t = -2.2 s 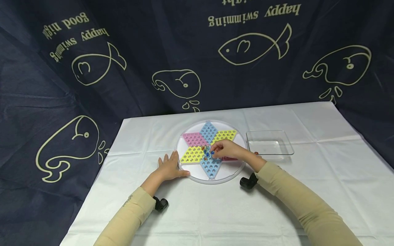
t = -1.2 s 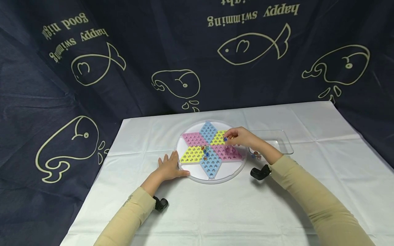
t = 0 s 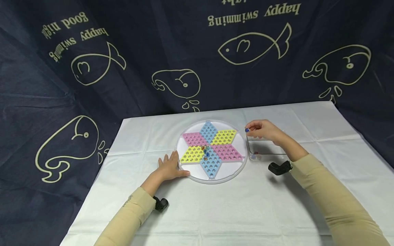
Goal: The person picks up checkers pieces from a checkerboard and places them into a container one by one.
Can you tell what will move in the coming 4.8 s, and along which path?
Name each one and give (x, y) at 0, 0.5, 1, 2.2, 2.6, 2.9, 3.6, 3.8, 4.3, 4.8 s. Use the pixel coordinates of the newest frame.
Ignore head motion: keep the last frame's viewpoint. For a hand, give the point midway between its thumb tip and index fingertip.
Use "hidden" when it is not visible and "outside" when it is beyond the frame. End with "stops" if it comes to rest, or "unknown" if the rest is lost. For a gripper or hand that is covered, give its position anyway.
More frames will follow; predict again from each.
blue glass marble: (247, 130) (254, 129) (262, 130) (252, 151) stops
right hand: (250, 132) (257, 130) (264, 132) (267, 133) (263, 132) (254, 132) (231, 133) (227, 134) (218, 137) (211, 144)

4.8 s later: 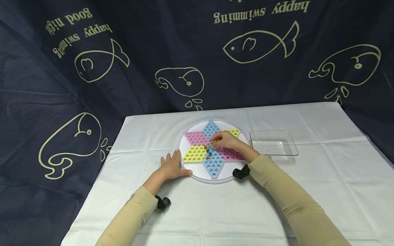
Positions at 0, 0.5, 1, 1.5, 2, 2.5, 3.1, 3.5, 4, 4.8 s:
teal glass marble: (211, 148) (211, 147) (212, 146) (215, 140) (219, 137) (225, 133) (235, 130) (243, 128) (250, 127) (262, 126)
right hand: (215, 144) (214, 149) (215, 149) (218, 142) (222, 139) (228, 135) (238, 131) (245, 130) (253, 128) (265, 127)

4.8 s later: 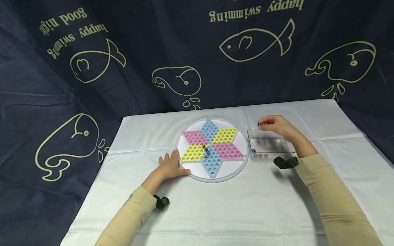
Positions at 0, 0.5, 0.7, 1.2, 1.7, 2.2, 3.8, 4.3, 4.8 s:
teal glass marble: (259, 124) (265, 126) (266, 127) (253, 147) stops
right hand: (262, 125) (268, 127) (268, 128) (267, 127) (252, 126) (236, 130) (212, 154) stops

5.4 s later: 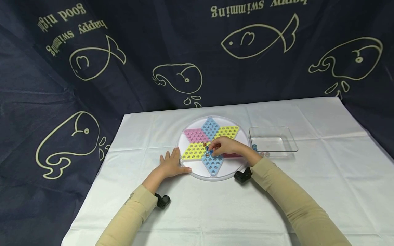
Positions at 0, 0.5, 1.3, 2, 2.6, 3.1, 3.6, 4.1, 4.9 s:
blue glass marble: (211, 151) (213, 146) (223, 133) (238, 126) (252, 122) (262, 122) (269, 123) (260, 149) (260, 149)
right hand: (215, 154) (216, 149) (225, 135) (241, 128) (254, 123) (264, 123) (271, 124) (273, 125) (257, 123)

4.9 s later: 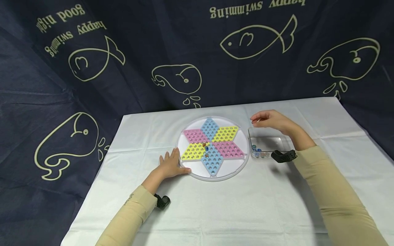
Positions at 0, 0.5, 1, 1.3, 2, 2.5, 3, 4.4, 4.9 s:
amber glass marble: (207, 155) (207, 155) (207, 155) (207, 155) (207, 155) (207, 155) (206, 154) (208, 149) (211, 144)
right hand: (256, 123) (235, 128) (225, 136) (219, 141) (211, 152) (210, 155) (210, 158) (212, 153) (215, 148)

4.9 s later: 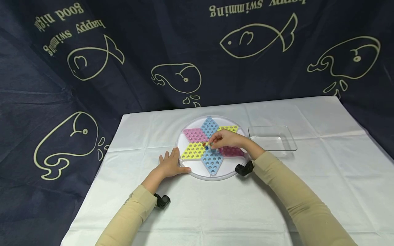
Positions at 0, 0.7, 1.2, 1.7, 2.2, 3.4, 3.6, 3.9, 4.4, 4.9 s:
amber glass marble: (211, 143) (222, 134) (233, 129) (244, 126) (256, 124) (276, 126) (265, 141) stops
right hand: (215, 147) (225, 137) (235, 131) (246, 127) (258, 125) (276, 126) (276, 127) (275, 126) (258, 124) (238, 126)

